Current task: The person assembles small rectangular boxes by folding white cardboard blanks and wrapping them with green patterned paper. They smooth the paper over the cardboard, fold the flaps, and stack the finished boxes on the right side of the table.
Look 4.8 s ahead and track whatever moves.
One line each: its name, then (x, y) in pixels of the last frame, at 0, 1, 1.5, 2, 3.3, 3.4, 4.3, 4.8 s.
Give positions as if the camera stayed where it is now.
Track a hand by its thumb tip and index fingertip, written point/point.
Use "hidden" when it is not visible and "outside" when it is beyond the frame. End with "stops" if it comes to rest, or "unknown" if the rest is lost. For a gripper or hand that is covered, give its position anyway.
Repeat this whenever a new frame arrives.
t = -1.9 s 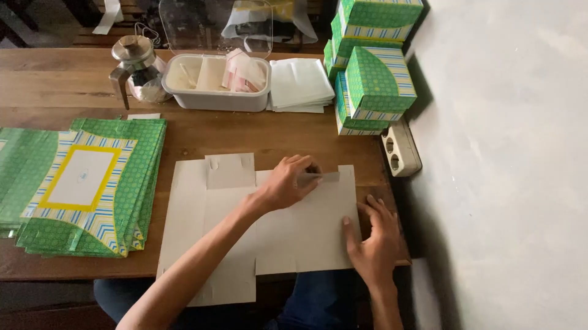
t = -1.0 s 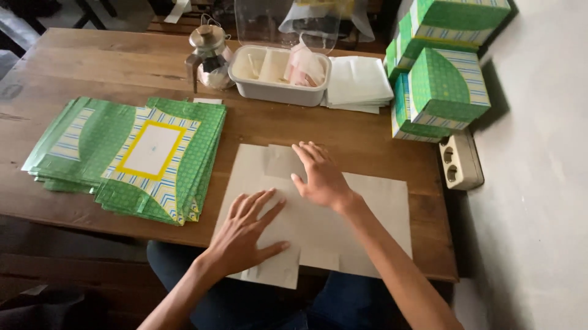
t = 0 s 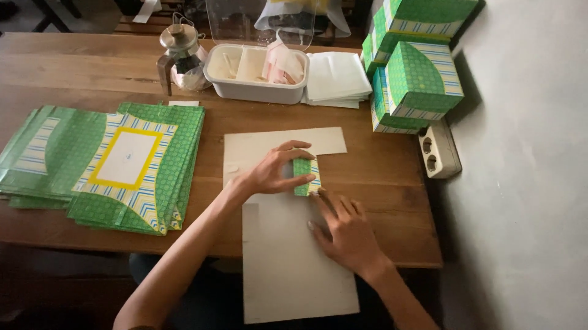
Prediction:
green patterned cardboard box blank with white back: (289, 206) (297, 207) (297, 207) (298, 207) (298, 209) (298, 209) (298, 196) (299, 198)
left hand: (313, 182)/(312, 159) (316, 196)/(321, 157) (320, 203)/(320, 159) (318, 202)/(316, 153) (316, 198)/(314, 150) (317, 198)/(315, 150) (291, 183)/(286, 142) (263, 192)/(232, 167)
right hand: (310, 224)/(312, 197) (324, 226)/(325, 196) (326, 202)/(321, 182) (322, 169)/(324, 149) (321, 192)/(323, 166) (321, 207)/(321, 180) (310, 173)/(306, 148) (309, 170)/(296, 147)

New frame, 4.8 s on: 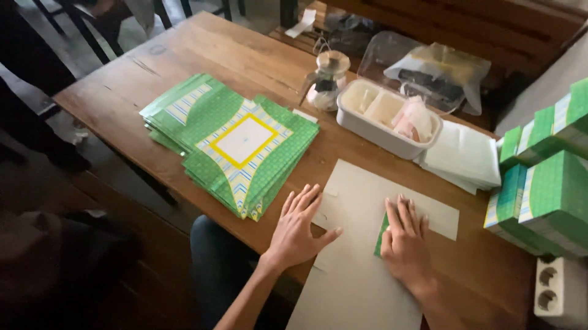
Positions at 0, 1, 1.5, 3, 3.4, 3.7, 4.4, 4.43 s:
left hand: (341, 230)/(322, 192) (372, 261)/(374, 202) (379, 276)/(388, 225) (369, 199)/(383, 179) (362, 206)/(375, 179) (359, 227)/(375, 179) (354, 239)/(380, 188) (354, 238)/(380, 188)
right hand: (390, 231)/(386, 202) (378, 225)/(388, 200) (386, 226)/(387, 201) (378, 221)/(380, 199) stops

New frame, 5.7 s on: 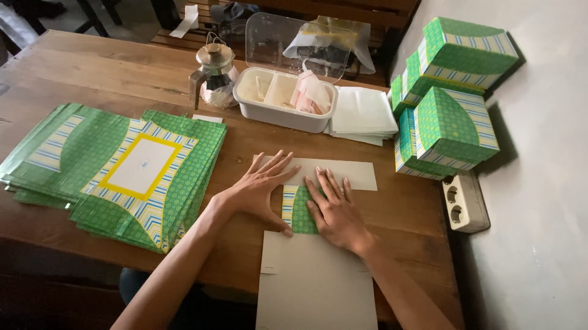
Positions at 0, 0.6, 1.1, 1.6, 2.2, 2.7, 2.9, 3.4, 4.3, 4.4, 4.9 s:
green patterned cardboard box blank with white back: (317, 240) (316, 239) (316, 239) (317, 238) (317, 239) (318, 239) (318, 239) (332, 224) (350, 212) (345, 212) (358, 210)
left hand: (290, 238)/(300, 169) (293, 215)/(299, 170) (289, 187)/(300, 169) (289, 202)/(300, 170) (291, 203)/(301, 169) (288, 185)/(297, 167) (295, 190)/(293, 183) (252, 142)/(265, 121) (257, 145)/(285, 144) (251, 146)/(278, 154) (296, 185)/(304, 158)
right hand: (307, 202)/(305, 181) (306, 201)/(304, 181) (306, 201)/(304, 181) (307, 200)/(305, 181) (308, 200)/(311, 177) (316, 190)/(324, 185) (304, 202)/(317, 211) (339, 183)/(331, 182) (373, 179)/(363, 163) (374, 178)/(365, 163) (389, 177)/(382, 166)

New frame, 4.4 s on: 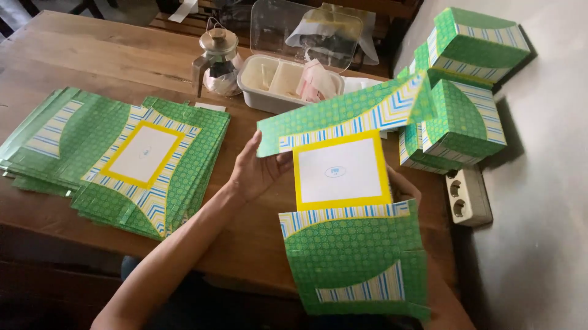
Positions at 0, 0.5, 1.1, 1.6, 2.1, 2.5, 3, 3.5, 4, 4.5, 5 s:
green patterned cardboard box blank with white back: (349, 204) (364, 202) (309, 219) (310, 225) (312, 223) (310, 224) stops
left hand: (256, 136)/(283, 144) (301, 176)/(309, 149) (276, 172)/(255, 137) (332, 234)/(344, 192) (334, 241)/(347, 194) (331, 239)/(343, 191) (323, 245)/(338, 183) (324, 247)/(328, 177) (325, 248)/(329, 179) (324, 254)/(332, 181) (320, 253)/(332, 182)
right hand: (380, 170)/(370, 155) (395, 169)/(388, 158) (372, 190)/(388, 208) (370, 195)/(389, 210) (354, 196)/(362, 185) (346, 225)/(355, 202) (321, 234)/(327, 197) (329, 242)/(335, 207) (321, 211)/(332, 182) (324, 202)/(334, 177) (333, 247)/(340, 213)

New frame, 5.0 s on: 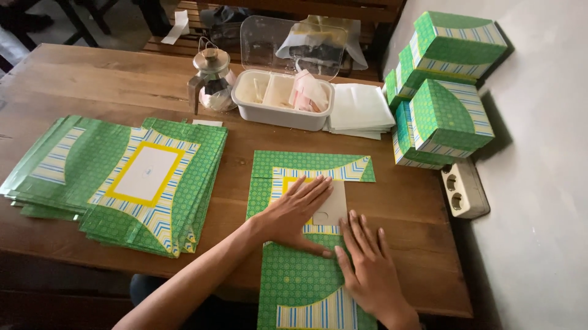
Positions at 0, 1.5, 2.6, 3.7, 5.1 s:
left hand: (325, 258)/(331, 187) (325, 259)/(332, 187) (327, 256)/(332, 190) (278, 160)/(276, 146) (275, 176)/(256, 152)
right hand: (337, 251)/(341, 218) (341, 255)/(342, 222) (329, 213)/(336, 191) (298, 202)/(297, 176) (305, 192)/(309, 170)

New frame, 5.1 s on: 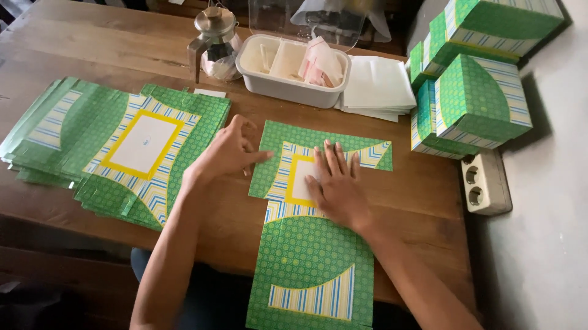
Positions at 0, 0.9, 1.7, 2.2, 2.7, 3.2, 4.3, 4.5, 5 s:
left hand: (275, 157)/(257, 129) (280, 149)/(290, 151) (301, 191)/(304, 167) (297, 175)/(301, 162) (300, 168)/(300, 140) (297, 208)/(303, 139) (297, 166)/(299, 138) (297, 178)/(300, 139) (297, 203)/(303, 141)
right hand: (307, 176)/(313, 152) (301, 184)/(290, 171) (335, 160)/(319, 144) (310, 175)/(307, 158) (311, 174)/(302, 159) stops

